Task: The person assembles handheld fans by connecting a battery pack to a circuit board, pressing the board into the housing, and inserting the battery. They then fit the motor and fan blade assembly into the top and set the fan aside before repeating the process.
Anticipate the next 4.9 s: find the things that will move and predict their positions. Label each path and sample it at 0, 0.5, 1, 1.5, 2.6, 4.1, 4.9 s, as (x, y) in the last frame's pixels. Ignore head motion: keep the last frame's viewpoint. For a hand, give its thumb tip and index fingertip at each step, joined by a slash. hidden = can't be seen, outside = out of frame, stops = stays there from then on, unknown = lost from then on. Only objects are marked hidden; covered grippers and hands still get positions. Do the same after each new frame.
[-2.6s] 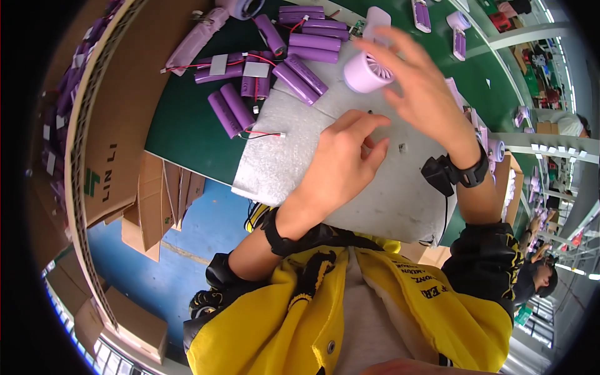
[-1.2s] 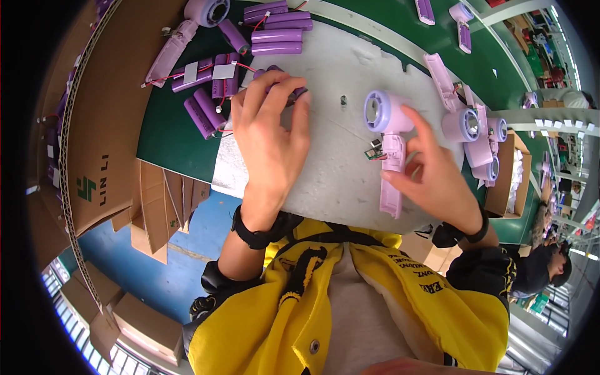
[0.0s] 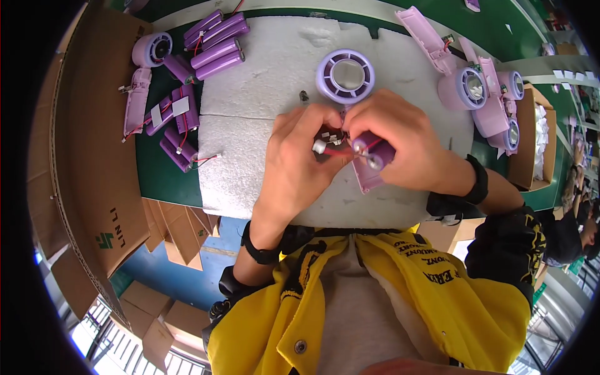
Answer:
purple two-cell battery pack: (374, 150) (371, 165) (400, 121) (396, 146) (387, 146) (381, 145) (389, 140)
left hand: (345, 154)/(335, 125) (334, 169)/(338, 139) (309, 160)/(327, 148) (332, 165)/(330, 138) (334, 165)/(341, 150) (326, 155)/(337, 124) (331, 151)/(342, 129)
right hand: (357, 141)/(362, 129) (359, 158)/(354, 147) (362, 138)/(369, 123) (360, 152)/(363, 140) (353, 160)/(348, 149) (350, 148)/(347, 121) (355, 143)/(356, 117)

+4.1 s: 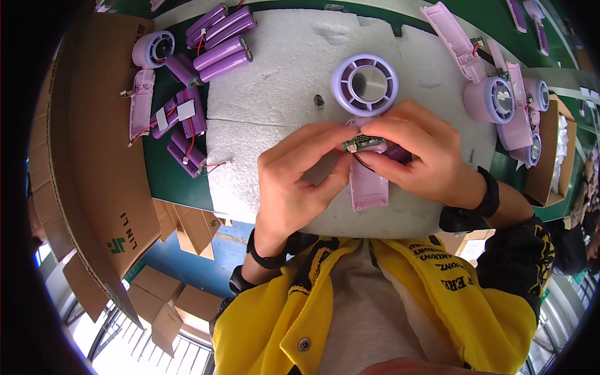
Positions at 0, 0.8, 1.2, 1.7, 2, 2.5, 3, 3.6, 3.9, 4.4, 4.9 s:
lilac handheld fan with open pink handle: (366, 122) (366, 122) (371, 122) (371, 124) (370, 124) (371, 122) (370, 121) (368, 127) (354, 130) (361, 125) (365, 123)
purple two-cell battery pack: (397, 153) (407, 149) (415, 152) (413, 156) (413, 146) (411, 130) (414, 140) (414, 143) (402, 146) (402, 144) (417, 190)
left hand: (341, 159)/(353, 129) (345, 155)/(358, 135) (348, 159)/(368, 124) (353, 158)/(368, 121) (354, 154)/(369, 121) (355, 147)/(377, 128) (359, 154)/(377, 132) (355, 158)/(374, 136) (342, 160)/(362, 139) (347, 154)/(363, 132) (354, 154)/(370, 127)
right hand: (365, 153)/(363, 128) (371, 148)/(373, 123) (381, 148)/(387, 131) (384, 146)/(386, 136) (383, 145)/(383, 134) (392, 139)/(396, 126) (434, 156)/(434, 146) (433, 155)/(436, 149) (428, 147)/(424, 139) (423, 154)/(414, 130) (421, 215)/(387, 149)

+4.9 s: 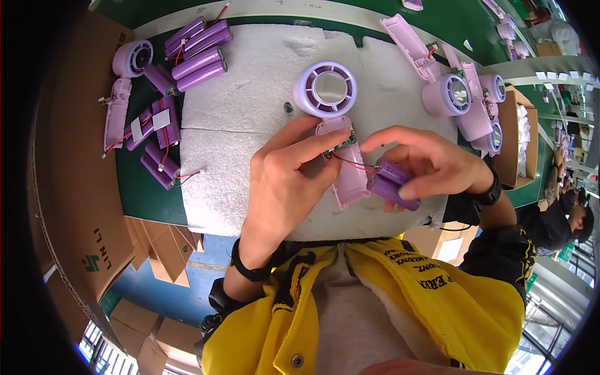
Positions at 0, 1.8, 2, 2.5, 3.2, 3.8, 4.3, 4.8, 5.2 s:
lilac handheld fan with open pink handle: (336, 129) (334, 119) (333, 120) (340, 129) (292, 6) outside stops
purple two-cell battery pack: (394, 186) (353, 175) (350, 172) (355, 182) (315, 52) outside stops
lilac handheld fan with open pink handle: hidden hidden hidden outside outside outside (333, 115) (340, 124) (339, 133)
left hand: (328, 161)/(341, 131) (335, 169)/(350, 131) (340, 178)/(350, 132) (344, 184)/(345, 133) (344, 160)/(332, 111) (344, 149)/(342, 122) (354, 145)/(324, 99) (347, 148)/(344, 130) (344, 159)/(345, 139)
right hand: (402, 209)/(360, 151) (368, 209)/(360, 169) (365, 207)/(360, 161) (357, 185)/(349, 152) (355, 97)/(352, 48) (430, 9)/outside (377, 139)/(352, 131) (250, 72)/(226, 52) (244, 70)/(229, 45)

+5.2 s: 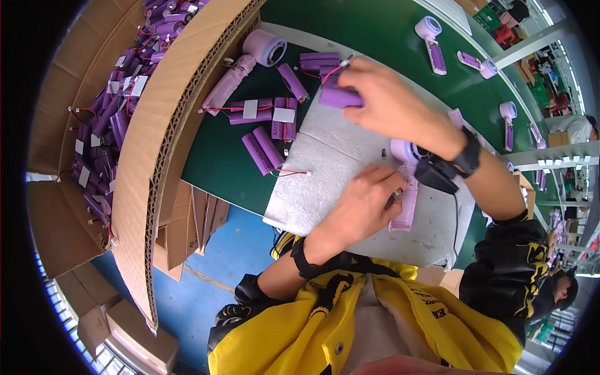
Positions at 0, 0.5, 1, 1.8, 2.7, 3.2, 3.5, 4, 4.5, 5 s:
lilac handheld fan with open pink handle: (405, 178) (420, 174) (417, 174) (415, 173) (416, 180) stops
purple two-cell battery pack: (341, 94) (471, 168) (425, 206) (419, 208) (452, 202) (443, 204) (437, 204) (428, 214) (433, 203) (432, 202)
left hand: (393, 200)/(400, 185) (396, 202)/(403, 186) (390, 209)/(393, 192) (381, 210)/(402, 200) (391, 210)/(397, 195) (394, 203)/(397, 192) (390, 203)/(394, 195) (387, 203)/(389, 196) (381, 209)/(394, 191) (384, 209)/(393, 188)
right hand: (347, 105)/(344, 80) (451, 195)/(454, 155) (405, 197)/(414, 194) (400, 204)/(409, 201) (417, 202)/(423, 192) (409, 201)/(416, 195) (407, 205)/(414, 199) (400, 210)/(404, 209) stops

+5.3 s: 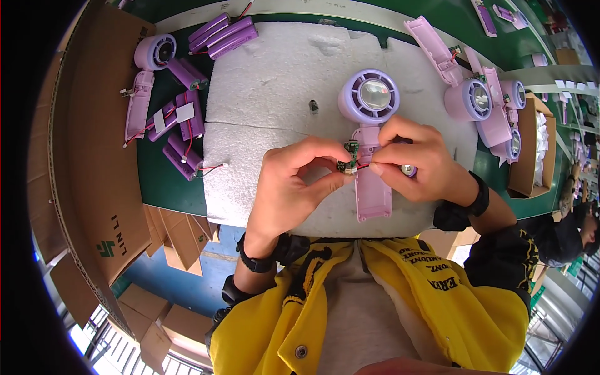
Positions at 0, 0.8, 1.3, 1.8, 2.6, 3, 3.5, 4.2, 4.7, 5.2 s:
lilac handheld fan with open pink handle: (369, 137) (369, 137) (369, 137) (369, 137) (368, 141) (368, 143) (367, 145) (364, 148) (339, 143) (352, 151)
purple two-cell battery pack: (407, 161) (401, 169) (397, 174) (398, 167) (401, 165) (406, 160) (400, 171) (395, 166) (398, 177) (398, 177)
left hand: (345, 179)/(344, 158) (344, 178)/(354, 154) (346, 179)/(360, 150) (344, 168)/(355, 146) (349, 171)/(360, 147) (352, 170)/(363, 135) (351, 172)/(366, 141) (346, 164)/(368, 151) (326, 164)/(344, 146) (344, 165)/(360, 153)
right hand: (379, 170)/(377, 165) (379, 173)/(377, 166) (370, 171)/(369, 147) (366, 164)/(368, 142) (369, 160)/(374, 139) (380, 158)/(383, 142) (373, 162)/(376, 152) (369, 177)/(376, 157) (434, 25)/outside outside

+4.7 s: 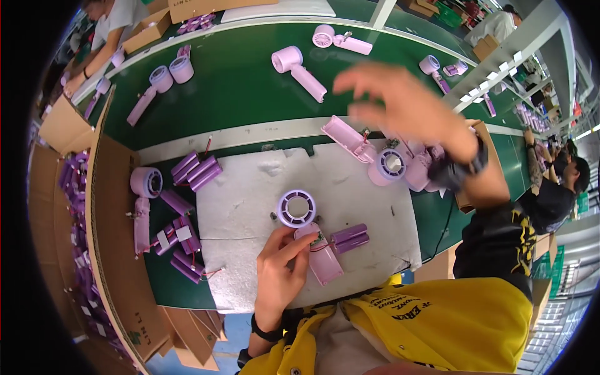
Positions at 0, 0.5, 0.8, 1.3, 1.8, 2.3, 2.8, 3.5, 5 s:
lilac handheld fan with open pink handle: (307, 232) (322, 232) (330, 228) (334, 226) (340, 223) (340, 223) (329, 222) (313, 226) (305, 231)
purple two-cell battery pack: (350, 238) (350, 238) (350, 238) (350, 238) (350, 238) (350, 238) (350, 238) (360, 225) (345, 228)
lilac handheld fan with open pink handle: (340, 40) (364, 44) (357, 15) (173, 145) (170, 151) stops
lilac handheld fan with open pink handle: (151, 92) (151, 92) (151, 92) (151, 92) (151, 92) (186, 74) (203, 220) (204, 207) (204, 207)
left hand: (305, 249)/(314, 233) (319, 246)/(328, 234) (326, 242)/(335, 229) (332, 243)/(340, 227) (338, 241)/(345, 226) (340, 242)/(348, 225) (325, 244)/(335, 225) (309, 249)/(318, 229) (307, 254)/(308, 233)
right hand: (357, 113)/(339, 87) (376, 57)/(378, 50) (366, 22)/(378, 28) (209, 137)/(210, 130) (215, 68)/(194, 61) (209, 72)/(218, 63) (217, 197)/(214, 166) (363, 239)/(352, 220) (368, 247)/(364, 235)

